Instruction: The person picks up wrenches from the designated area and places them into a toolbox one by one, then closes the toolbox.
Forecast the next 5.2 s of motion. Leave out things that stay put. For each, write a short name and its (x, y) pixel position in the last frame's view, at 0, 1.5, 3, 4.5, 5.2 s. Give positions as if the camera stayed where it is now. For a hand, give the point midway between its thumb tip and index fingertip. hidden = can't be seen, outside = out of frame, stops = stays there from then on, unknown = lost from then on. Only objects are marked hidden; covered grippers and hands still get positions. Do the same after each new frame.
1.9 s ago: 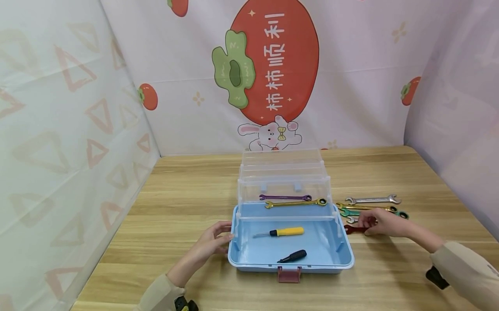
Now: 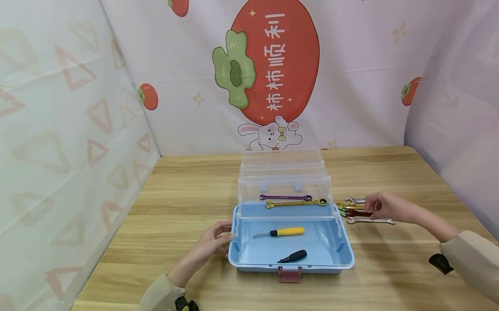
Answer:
red combination wrench: (362, 213) (327, 195) (281, 195) (274, 207) (272, 209)
right hand: (370, 218) (333, 199) (285, 198) (270, 209) (269, 211)

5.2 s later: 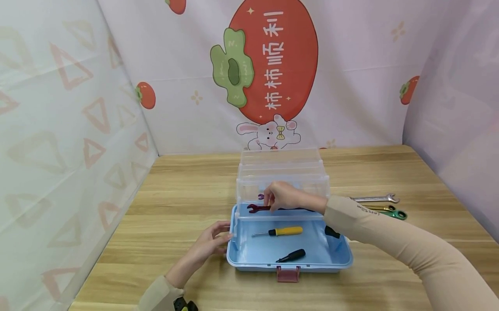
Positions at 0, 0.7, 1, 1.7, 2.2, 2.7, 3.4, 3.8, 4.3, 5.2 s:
red combination wrench: (270, 208) (269, 207) (269, 206) (269, 206) (269, 208) (269, 208) (283, 209) stops
right hand: (267, 211) (268, 210) (269, 210) (269, 209) (268, 210) (268, 210) (273, 211) (284, 206) (300, 200) (335, 197)

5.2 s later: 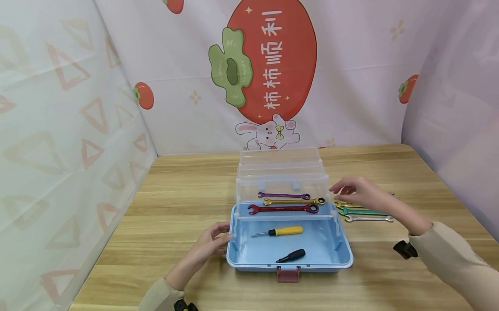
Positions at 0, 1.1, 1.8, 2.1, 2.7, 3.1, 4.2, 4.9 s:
small silver open-end wrench: (369, 219) (369, 219) (369, 219) (356, 218) (356, 218) (355, 219) (359, 220) (358, 222)
right hand: (335, 197) (355, 210) (358, 219) (358, 220) (358, 223) (359, 222) (363, 221) (364, 224)

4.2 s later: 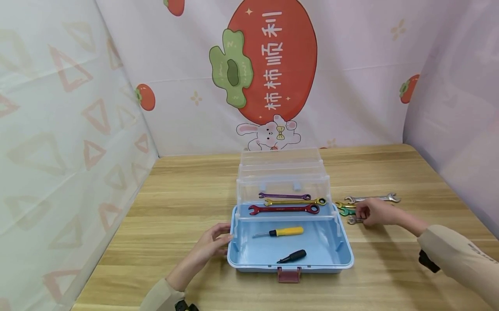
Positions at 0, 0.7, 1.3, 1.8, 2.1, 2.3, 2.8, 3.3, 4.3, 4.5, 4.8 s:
small silver open-end wrench: (359, 220) (358, 222) (357, 215) (358, 202) (356, 199) (353, 196) (339, 193) (321, 195) (291, 199) (289, 201) (289, 204)
right hand: (364, 222) (365, 224) (363, 219) (364, 209) (362, 203) (359, 201) (344, 198) (326, 199) (296, 202) (294, 203) (292, 206)

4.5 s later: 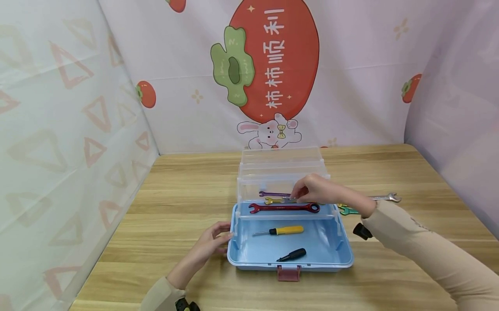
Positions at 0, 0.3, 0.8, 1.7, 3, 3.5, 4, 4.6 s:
small silver open-end wrench: (289, 200) (289, 203) (288, 208) (288, 213) (289, 212) (301, 210) stops
left hand: (233, 230) (233, 230) (233, 230) (233, 230) (233, 231) (233, 230) (239, 220) (232, 231)
right hand: (295, 202) (293, 205) (293, 210) (291, 215) (291, 215) (292, 211) (300, 194) (314, 199)

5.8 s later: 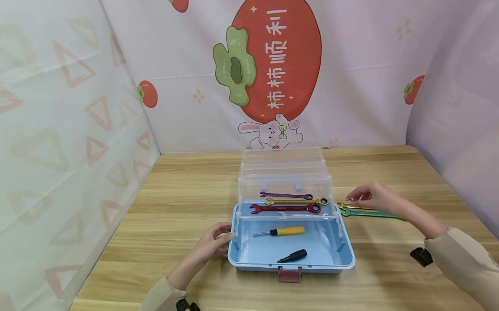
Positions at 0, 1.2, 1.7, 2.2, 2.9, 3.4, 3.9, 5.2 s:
green combination wrench: (374, 213) (374, 213) (355, 213) (355, 213) (356, 213) (361, 181) (342, 224) (341, 219)
right hand: (352, 203) (358, 215) (358, 215) (358, 215) (358, 215) (361, 209) (355, 218) (356, 215)

